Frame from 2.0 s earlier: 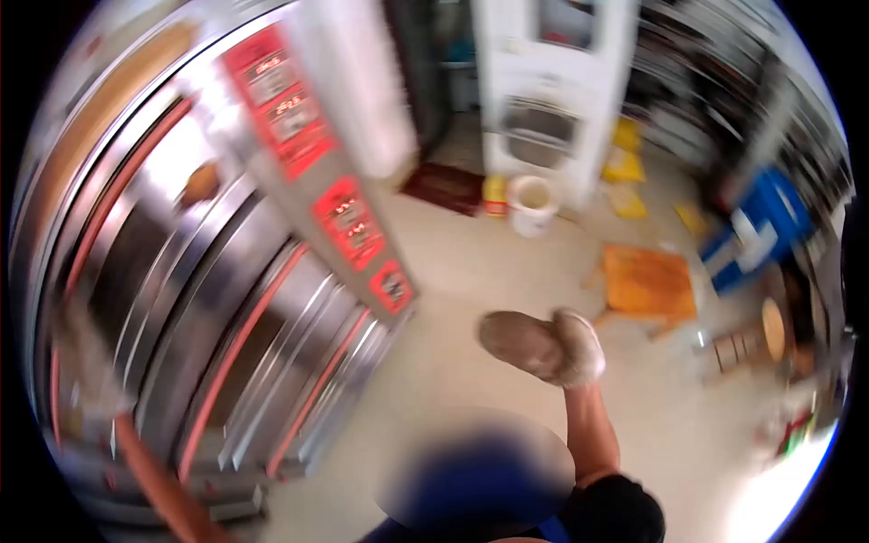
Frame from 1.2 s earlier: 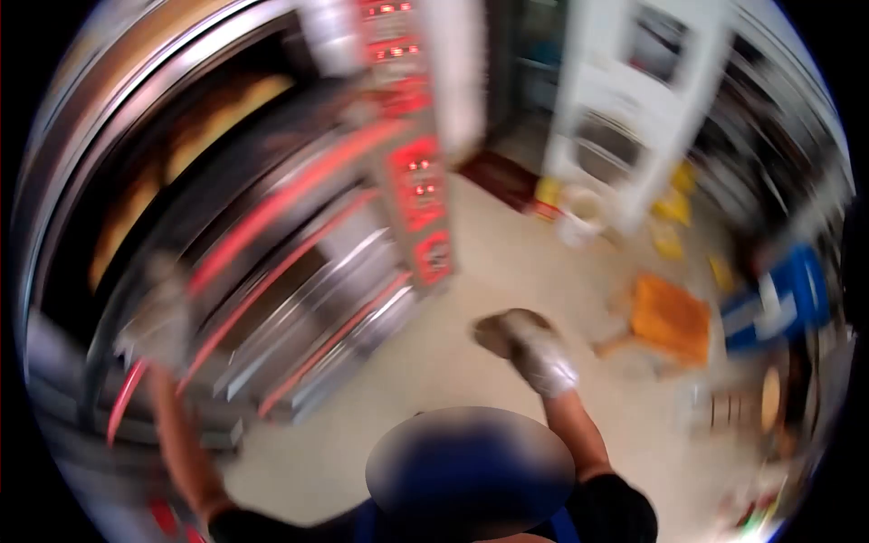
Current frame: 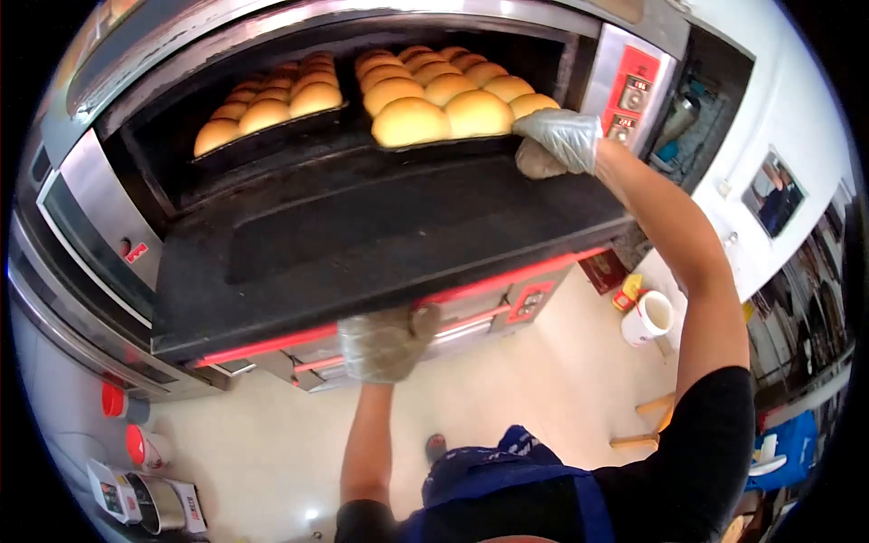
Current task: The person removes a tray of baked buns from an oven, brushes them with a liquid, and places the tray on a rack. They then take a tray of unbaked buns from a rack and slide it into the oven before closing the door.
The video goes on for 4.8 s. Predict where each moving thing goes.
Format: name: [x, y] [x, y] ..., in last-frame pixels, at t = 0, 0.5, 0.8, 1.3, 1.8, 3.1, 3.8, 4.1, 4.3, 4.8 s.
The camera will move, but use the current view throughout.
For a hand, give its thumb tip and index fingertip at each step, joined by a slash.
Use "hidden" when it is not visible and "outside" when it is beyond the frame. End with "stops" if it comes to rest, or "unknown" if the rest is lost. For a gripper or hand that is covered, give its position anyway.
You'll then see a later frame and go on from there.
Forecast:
oven door with red handle: [380, 244] [325, 206] stops
black tray of baked buns: [448, 99] [616, 294] [600, 354] [652, 408] [681, 424] [682, 415] stops
black tray of baked buns: [269, 109] [269, 109] [269, 109] [269, 109] [269, 109] [269, 109] [269, 109] [245, 103] [244, 104] [245, 145]
left hand: [433, 310]/[418, 279] [447, 446]/[402, 382] [482, 470]/[471, 433] [594, 452]/[593, 441] [654, 404]/[644, 414] [525, 442]/[517, 440] [329, 387]/[331, 391] [279, 362]/[296, 376] [282, 341]/[295, 356] [193, 310]/[198, 294]
right hand: [521, 130]/[529, 139] [718, 262]/[681, 255] [701, 359]/[662, 359] [683, 480]/[667, 474] [694, 472]/[678, 470] [642, 389]/[637, 385] [291, 133]/[289, 132] [269, 118]/[270, 109] [267, 114]/[271, 110] [287, 110]/[343, 112]

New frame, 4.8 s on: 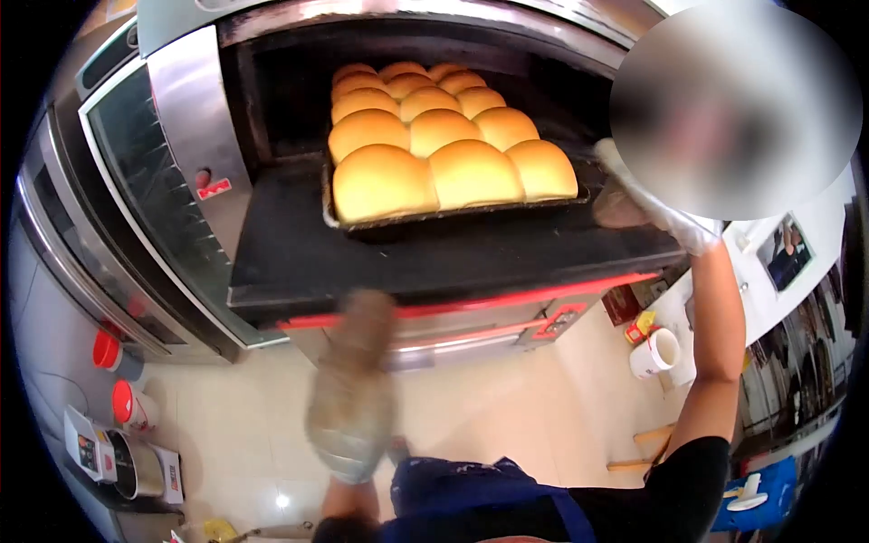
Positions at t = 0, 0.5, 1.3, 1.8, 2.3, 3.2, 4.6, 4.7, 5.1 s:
black tray of baked buns: [441, 143] [539, 298] [652, 421] [693, 465] [676, 470] outside [741, 516] stops
left hand: [362, 376]/[353, 344] [472, 455]/[429, 421] [634, 505]/[632, 479] [665, 444]/[662, 429] [645, 412]/[646, 426] outside [776, 479]/[764, 479] [775, 481]/[763, 482] [745, 503]/[733, 506]
right hand: [608, 154]/[628, 176] [704, 304]/[647, 297] [675, 502]/[687, 482] [661, 540]/[697, 530] outside/[649, 533] unknown

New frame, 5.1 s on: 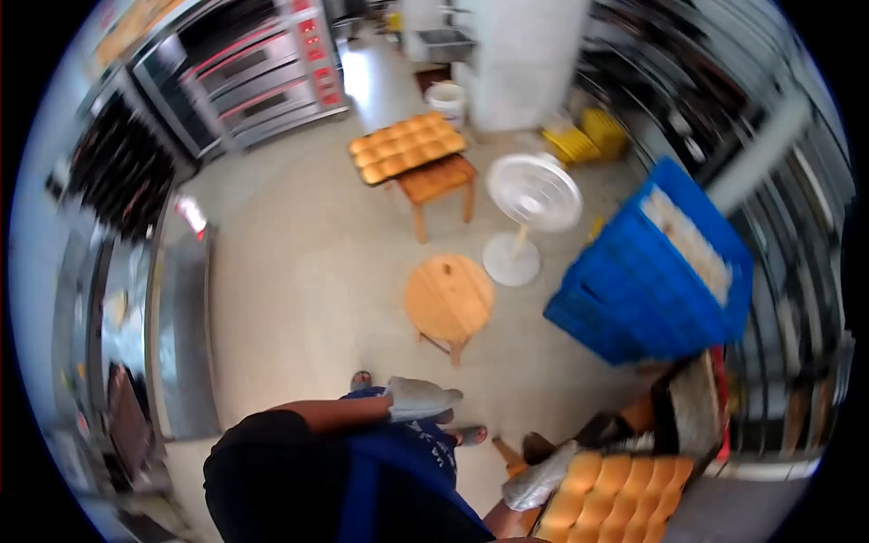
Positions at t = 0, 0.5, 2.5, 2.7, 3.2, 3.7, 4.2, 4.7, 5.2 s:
oven door with red handle: [234, 30] hidden [249, 26] [250, 23] [248, 8] [264, 2] stops
round oven temperature knob: [501, 11] [501, 11] [501, 11] [501, 11] [501, 11] [501, 11] outside stops
left hand: [458, 409]/[450, 405] [249, 249]/[260, 241] [248, 47]/[248, 44] [247, 36]/[249, 35] outside [284, 50]/[287, 50] [281, 45]/[284, 48] [278, 49]/[277, 50] [277, 45]/[276, 51]
right hand: [564, 451]/[558, 443] [290, 231]/[300, 245] [285, 59]/[285, 65] [278, 57]/[278, 65] [267, 48]/[267, 53] [287, 45]/[286, 46] outside stops

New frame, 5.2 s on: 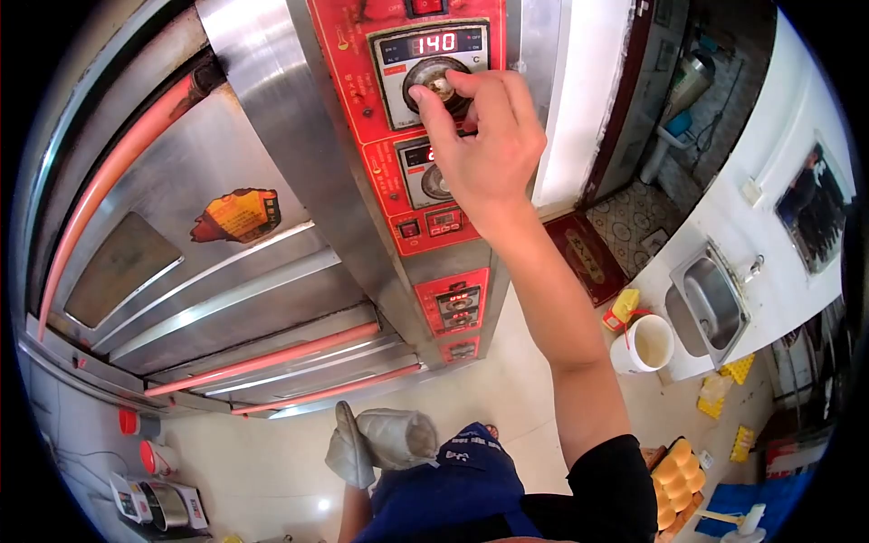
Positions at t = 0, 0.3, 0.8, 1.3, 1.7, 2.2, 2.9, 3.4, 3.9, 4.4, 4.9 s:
round oven temperature knob: [437, 88] [438, 87] [412, 80] [412, 80] hidden hidden hidden hidden hidden hidden hidden
pair of grey oven mitts: [384, 441] [383, 440] [395, 435] [473, 453] outside outside [646, 516] [726, 430] [753, 398] [766, 387] [800, 392]
left hand: [354, 428]/[351, 419] [356, 423]/[363, 422] [373, 409]/[375, 404] [483, 417]/[487, 416] outside outside [621, 541]/[643, 523] [714, 438]/[721, 431] [755, 396]/[753, 391] [770, 386]/[764, 376] [800, 391]/[799, 388]
right hand: [423, 97]/[457, 87] [424, 97]/[457, 87] [481, 233]/[505, 240] [579, 514]/[565, 519] outside outside [653, 516]/[639, 512] [735, 434]/[718, 433] [776, 431]/[771, 427] [785, 435]/[782, 433] [807, 444]/[806, 445]

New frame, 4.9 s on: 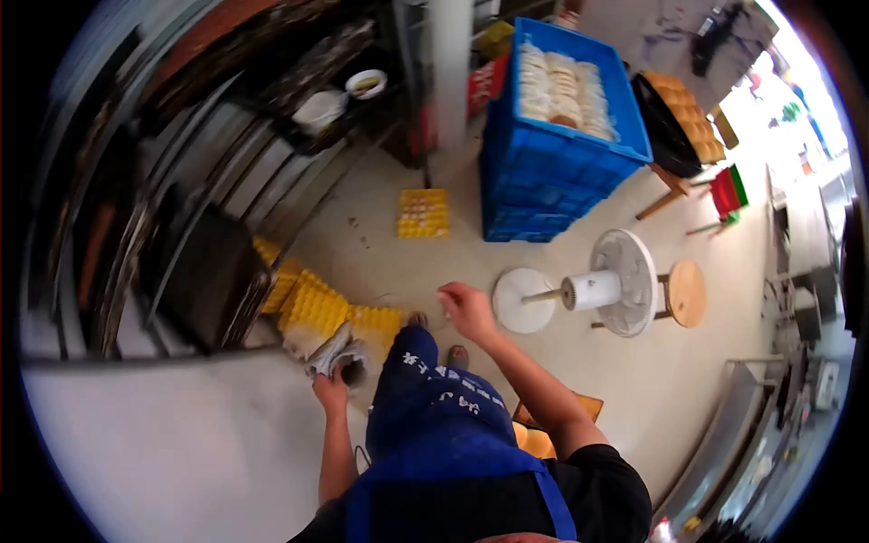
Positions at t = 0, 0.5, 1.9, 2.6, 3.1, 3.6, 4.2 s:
wooden pastry brush: [367, 86] [367, 86] [385, 70] [399, 85] [521, 293] [518, 476] [590, 453]
pair of grey oven mitts: [338, 357] [342, 282] [335, 281] hidden hidden [416, 259] [401, 320]
left hand: [337, 364]/[332, 359] [340, 278]/[334, 287] [332, 273]/[322, 288] [339, 251]/[329, 252] [387, 220]/[381, 210] [426, 262]/[422, 244] [419, 322]/[409, 303]
right hand: [447, 291]/[448, 288] [372, 96]/[369, 80] [400, 52]/[398, 58] [414, 82]/[411, 84] [555, 281]/[548, 280] [522, 490]/[519, 485] [602, 462]/[597, 462]

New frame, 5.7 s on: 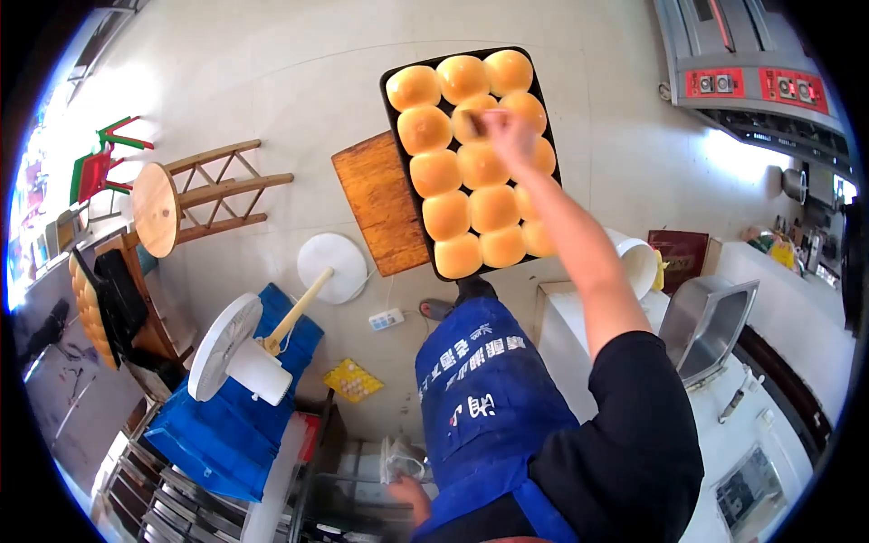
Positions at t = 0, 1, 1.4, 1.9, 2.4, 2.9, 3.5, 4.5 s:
wooden pastry brush: [478, 124] [442, 235] [512, 241] [585, 248] [517, 261] [417, 187] [431, 220] [427, 313]
left hand: [398, 468]/[399, 474] [394, 470]/[394, 477] [398, 474]/[397, 479] [396, 471]/[398, 481] [391, 466]/[393, 474] [404, 466]/[406, 475] [404, 464]/[406, 468] [416, 466]/[414, 469]
right hand: [490, 116]/[489, 120] [468, 231]/[468, 225] [538, 240]/[541, 237] [581, 249]/[582, 247] [534, 265]/[532, 260] [441, 192]/[442, 185] [442, 211]/[446, 210] [446, 305]/[448, 302]

